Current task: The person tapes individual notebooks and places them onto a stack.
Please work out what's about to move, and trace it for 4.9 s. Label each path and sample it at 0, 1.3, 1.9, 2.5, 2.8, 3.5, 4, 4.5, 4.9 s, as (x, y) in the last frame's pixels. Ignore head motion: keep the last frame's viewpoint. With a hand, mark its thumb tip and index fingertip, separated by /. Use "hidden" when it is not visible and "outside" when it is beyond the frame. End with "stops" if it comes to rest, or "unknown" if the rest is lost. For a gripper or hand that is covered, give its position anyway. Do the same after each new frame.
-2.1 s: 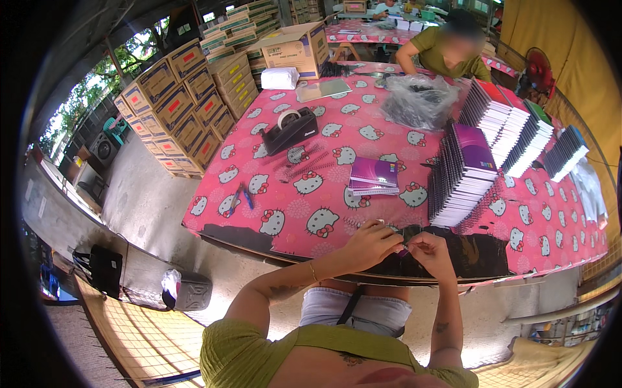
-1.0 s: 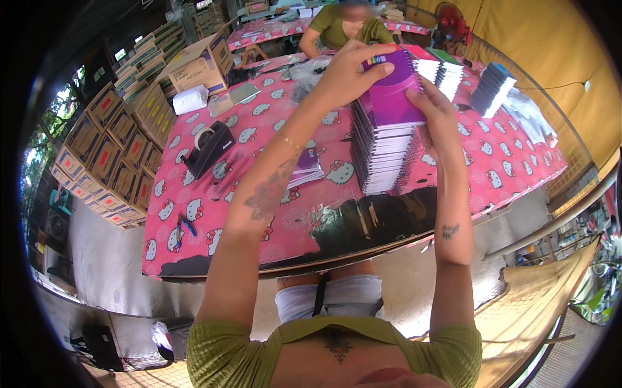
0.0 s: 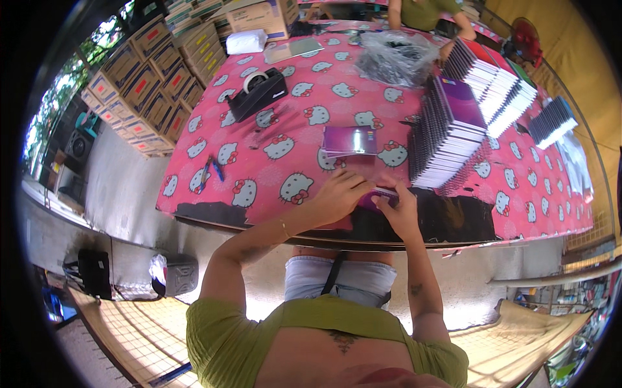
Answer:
purple spiral notebook: (377, 198) (363, 195) (365, 196) (373, 201) (373, 207) (371, 209) (366, 211) (373, 208) (369, 198)
left hand: (357, 190)/(370, 178) (330, 184)/(333, 175) (344, 188)/(345, 177) (364, 192)/(350, 152) (372, 190)/(355, 146) (364, 195)/(360, 188) (356, 200)/(355, 189) (373, 207)/(361, 163) (370, 233)/(362, 191)
right hand: (375, 199)/(382, 178) (369, 201)/(368, 189) (371, 202)/(370, 192) (377, 202)/(376, 191) (371, 206)/(371, 193) (375, 211)/(374, 198) (368, 214)/(367, 201) (368, 211)/(367, 200) (371, 204)/(370, 193)

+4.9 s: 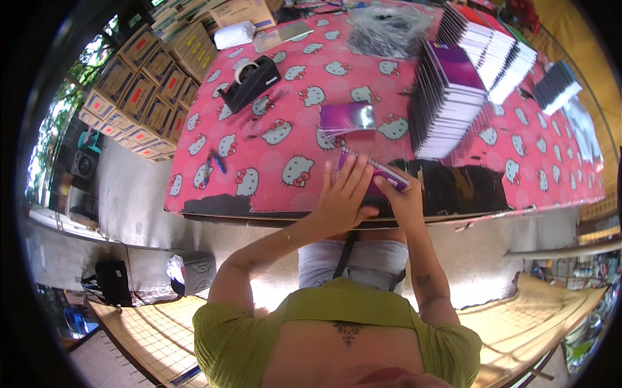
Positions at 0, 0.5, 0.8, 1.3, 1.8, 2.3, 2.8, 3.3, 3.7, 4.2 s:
purple spiral notebook: (374, 174) (369, 178) (364, 175) (357, 179) (375, 186) (377, 183) (441, 33) (465, 70) (459, 67) (459, 67)
purple spiral notebook: (347, 116) (347, 116) (347, 116) (347, 116) (347, 116) (347, 116) (347, 116) (347, 116) (353, 114) (378, 172)
left hand: (378, 210)/(366, 166) (378, 210)/(372, 174) (377, 220)/(369, 178) (384, 215)/(375, 172) (378, 188)/(378, 178) (375, 187)/(373, 173) (411, 48)/(426, 35) (426, 65)/(439, 59) (352, 134)/(358, 120) (332, 146)/(331, 125)
right hand: (377, 180)/(375, 168) (372, 184)/(369, 171) (372, 184)/(369, 169) (369, 192)/(366, 179) (384, 191)/(384, 180) (391, 185)/(392, 181) (484, 103)/(508, 86) (488, 105)/(497, 88) (413, 167)/(421, 145) (388, 174)/(392, 168)

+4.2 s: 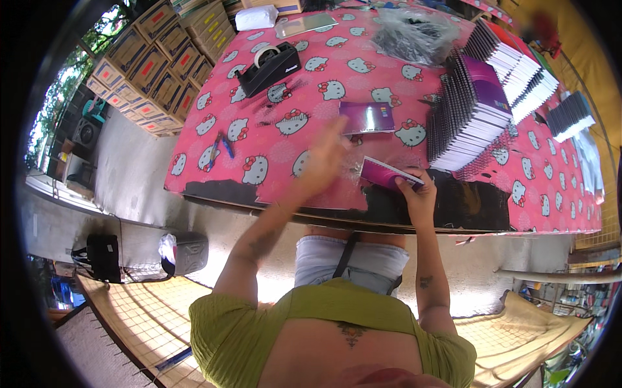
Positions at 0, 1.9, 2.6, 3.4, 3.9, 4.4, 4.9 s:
purple spiral notebook: (389, 177) (376, 186) (382, 189) (374, 191) (380, 190) (381, 193) (381, 184)
left hand: (343, 145)/(344, 124) (369, 172)/(370, 159) (378, 180)/(376, 151) (367, 171)/(362, 163) (377, 179)/(375, 147) (390, 192)/(383, 145) (392, 208)/(390, 163)

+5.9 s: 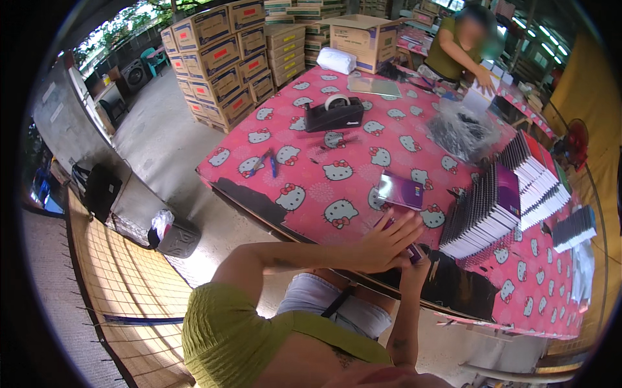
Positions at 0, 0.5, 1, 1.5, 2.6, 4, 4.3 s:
purple spiral notebook: (406, 246) (411, 252) (406, 250) (404, 253) (417, 239) (511, 188) (511, 188)
purple spiral notebook: (400, 190) (400, 190) (400, 190) (400, 190) (400, 190) (417, 230) (405, 244)
left hand: (404, 271)/(417, 234) (405, 262)/(416, 242) (407, 252)/(417, 238) (410, 252)/(413, 246) (422, 241)/(424, 230) (404, 223)/(415, 215) (343, 141)/(343, 137)
right hand: (402, 252)/(401, 247) (404, 251)/(405, 246) (398, 250)/(400, 242) (419, 258)/(418, 250) (427, 251)/(446, 235) (420, 240)/(433, 226) (410, 252)/(421, 243)

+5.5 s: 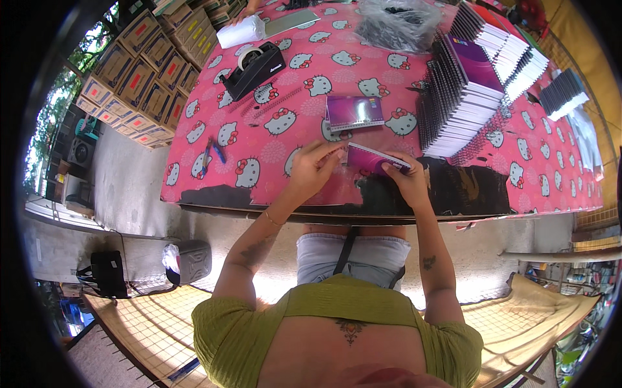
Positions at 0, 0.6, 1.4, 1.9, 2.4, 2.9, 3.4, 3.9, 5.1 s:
purple spiral notebook: (375, 162) (370, 166) (381, 178) (390, 181) (395, 176) (379, 175) (381, 168) (374, 168) (389, 174)
left hand: (339, 155)/(340, 144) (347, 157)/(347, 146) (374, 177)/(360, 135) (382, 193)/(370, 148) (382, 190)/(380, 156) (388, 198)/(383, 154) (395, 210)/(394, 173) (393, 207)/(396, 169) (394, 181)/(395, 169)
right hand: (384, 166)/(383, 155) (382, 171)/(381, 160) (386, 176)/(387, 166) (388, 179)/(389, 165) (391, 179)/(393, 166) (384, 178)/(383, 170) (392, 177)/(390, 166) (388, 176)/(384, 172) (402, 182)/(404, 170)

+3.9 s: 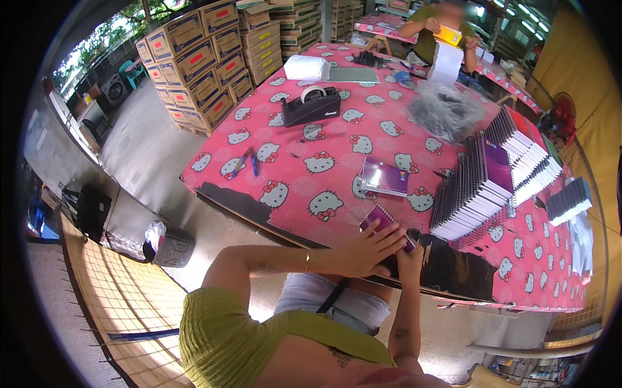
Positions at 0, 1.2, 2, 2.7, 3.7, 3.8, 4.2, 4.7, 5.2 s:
purple spiral notebook: (387, 231) (399, 239) (399, 242) (519, 152) (498, 161) stops
purple spiral notebook: (385, 178) (385, 178) (385, 178) (385, 178) (392, 233) (390, 234) (384, 223) (387, 228) (386, 229)
thin spiral binding coil: hidden hidden hidden hidden hidden hidden (329, 134) (361, 207) (362, 202)
left hand: (392, 268)/(406, 237) (402, 247)/(405, 237) (398, 241)/(403, 233) (484, 149)/(500, 148) (383, 224)/(399, 210) (377, 227)/(391, 207) (340, 141)/(344, 131) (362, 208)/(367, 198) (365, 204)/(367, 202)
right hand: (395, 242)/(393, 237) (406, 250)/(412, 240) (409, 244)/(407, 238) (511, 200)/(523, 189) (398, 237)/(410, 227) (399, 236)/(412, 227) (395, 234)/(401, 226) (395, 235)/(396, 225) (394, 235)/(395, 226)

